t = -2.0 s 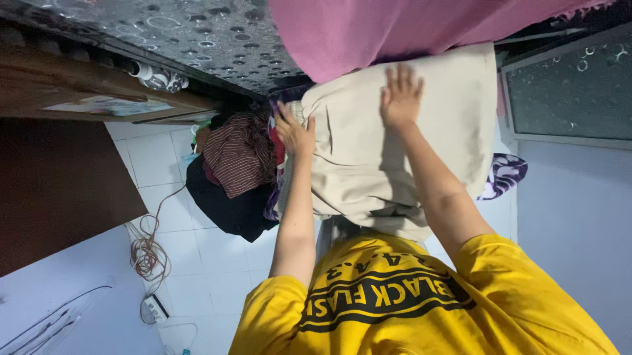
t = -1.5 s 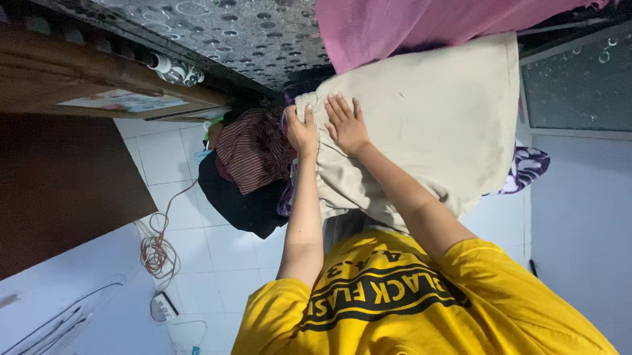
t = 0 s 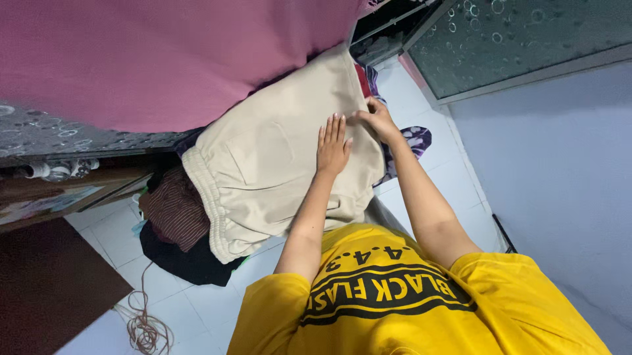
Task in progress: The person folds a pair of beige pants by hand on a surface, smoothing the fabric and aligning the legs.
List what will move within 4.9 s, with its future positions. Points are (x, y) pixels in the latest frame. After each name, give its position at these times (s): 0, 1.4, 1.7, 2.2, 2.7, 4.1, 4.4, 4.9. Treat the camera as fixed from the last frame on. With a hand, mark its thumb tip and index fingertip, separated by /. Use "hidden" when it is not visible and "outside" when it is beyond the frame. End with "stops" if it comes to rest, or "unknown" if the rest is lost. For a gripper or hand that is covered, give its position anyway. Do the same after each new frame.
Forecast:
beige pants: (291, 158) (280, 146) stops
left hand: (351, 140)/(342, 117) (382, 168)/(377, 143) (380, 168)/(376, 143) (281, 125)/(266, 105) (334, 160)/(330, 136) (256, 131)/(239, 115) (230, 123)/(213, 112) (234, 135)/(216, 118)
right hand: (356, 115)/(358, 107) (322, 111)/(320, 88) (319, 77)/(323, 54) (327, 88)/(330, 62) (293, 103)/(289, 82) (286, 105)/(289, 82) (262, 104)/(266, 81) (250, 126)/(244, 104)

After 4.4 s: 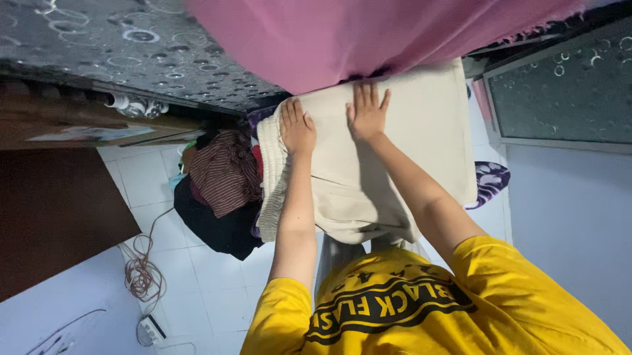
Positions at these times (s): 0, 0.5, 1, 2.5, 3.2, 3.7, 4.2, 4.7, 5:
left hand: (308, 114)/(295, 99) (310, 127)/(298, 106) (306, 166)/(276, 144) (356, 146)/(339, 127) (345, 104)/(335, 83) (317, 103)/(306, 83) (320, 114)/(305, 96) (382, 128)/(376, 108) (409, 143)/(411, 120)
right hand: (348, 105)/(359, 83) (332, 125)/(332, 101) (336, 154)/(339, 130) (433, 137)/(456, 117) (431, 67)/(445, 49) (342, 94)/(346, 72) (320, 114)/(319, 92) (385, 121)/(385, 99) (419, 127)/(423, 105)

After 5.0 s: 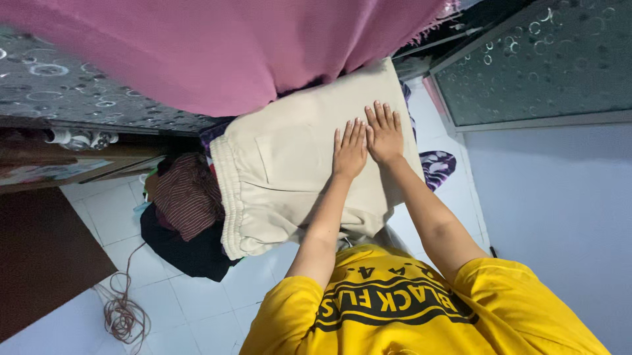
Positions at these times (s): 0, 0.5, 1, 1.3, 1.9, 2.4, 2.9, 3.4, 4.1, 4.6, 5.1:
beige pants: (314, 163) (314, 163) (314, 163) (314, 163) (314, 163) (314, 163) (309, 168) (301, 187) (318, 191) (388, 178) (401, 161)
left hand: (363, 144)/(360, 122) (318, 152)/(307, 131) (289, 166)/(274, 146) (289, 166)/(274, 147) (299, 169)/(280, 154) (313, 167)/(292, 155) (345, 149)/(336, 141) (318, 145)/(311, 131) (276, 153)/(272, 143) (399, 187)/(370, 150) (275, 164)/(267, 155)
right hand: (368, 128)/(368, 107) (350, 145)/(356, 122) (297, 171)/(291, 149) (334, 163)/(335, 141) (390, 146)/(402, 124) (383, 139)/(396, 114) (355, 144)/(358, 118) (328, 162)/(319, 128) (376, 100)/(382, 83) (498, 64)/(552, 39) outside

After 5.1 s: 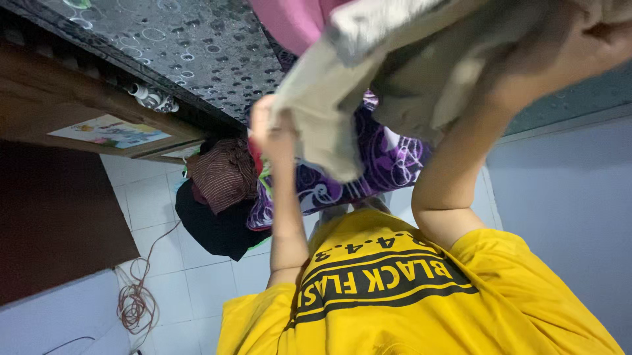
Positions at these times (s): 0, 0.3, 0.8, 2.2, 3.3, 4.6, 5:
beige pants: (395, 69) (360, 128) (323, 113) (328, 127) (337, 125) stops
left hand: (288, 114)/(281, 104) (208, 167)/(193, 165) (252, 52)/(243, 36) (361, 177)/(377, 161) (359, 126)/(353, 107) (305, 151)/(292, 135) (285, 157)/(266, 152)
right hand: outside/(587, 7) (522, 73)/(546, 72) (399, 19)/outside (417, 146)/(428, 136) (366, 131)/(363, 111) (351, 136)/(357, 116) (330, 151)/(324, 133)

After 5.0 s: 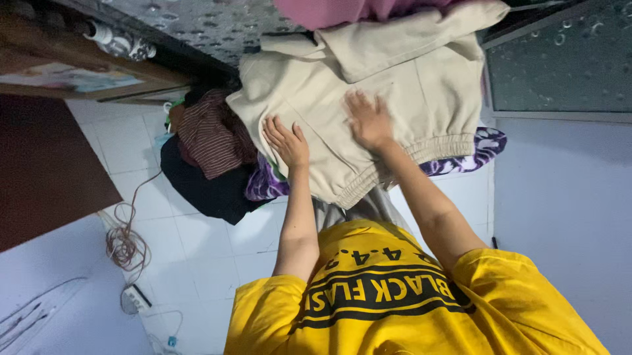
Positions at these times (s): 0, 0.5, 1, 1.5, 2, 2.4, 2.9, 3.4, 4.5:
beige pants: (360, 99) (360, 99) (360, 99) (360, 99) (360, 99) (360, 99) (385, 86) (388, 86) (373, 104)
left hand: (297, 123)/(276, 116) (285, 125)/(273, 121) (285, 126)/(274, 121) (365, 127)/(363, 104) (361, 124)/(354, 103) (314, 127)/(294, 120) (280, 122)/(278, 125) (276, 119)/(275, 122) (338, 122)/(335, 114)
right hand: (350, 122)/(346, 99) (317, 144)/(312, 120) (392, 108)/(418, 89) (366, 128)/(370, 105) (426, 106)/(446, 84) (364, 146)/(360, 121) (329, 146)/(316, 127) (318, 153)/(308, 132) (350, 155)/(341, 140)

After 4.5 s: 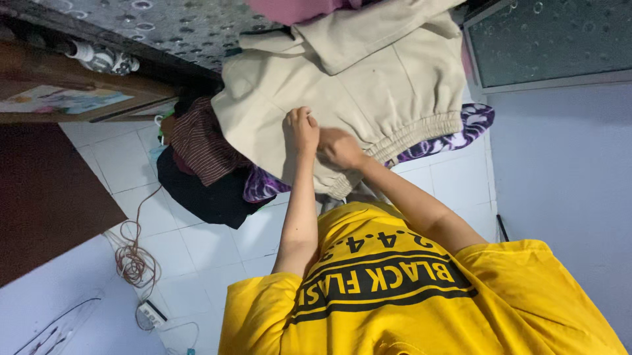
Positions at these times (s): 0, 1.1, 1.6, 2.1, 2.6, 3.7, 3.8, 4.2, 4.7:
beige pants: (341, 94) (340, 91) (336, 85) (334, 82) (318, 82) (312, 17) outside (366, 30) (335, 73)
left hand: (311, 116)/(307, 108) (314, 132)/(310, 135) (376, 150)/(372, 133) (384, 153)/(384, 147) (395, 121)/(412, 131) (47, 51)/(35, 4) (24, 26)/outside (216, 94)/(220, 85) (255, 133)/(251, 121)
right hand: (326, 148)/(316, 134) (329, 120)/(324, 95) (391, 77)/(408, 51) (386, 75)/(390, 67) (402, 59)/(399, 60) outside outside (454, 37)/(455, 49) (421, 88)/(420, 87)

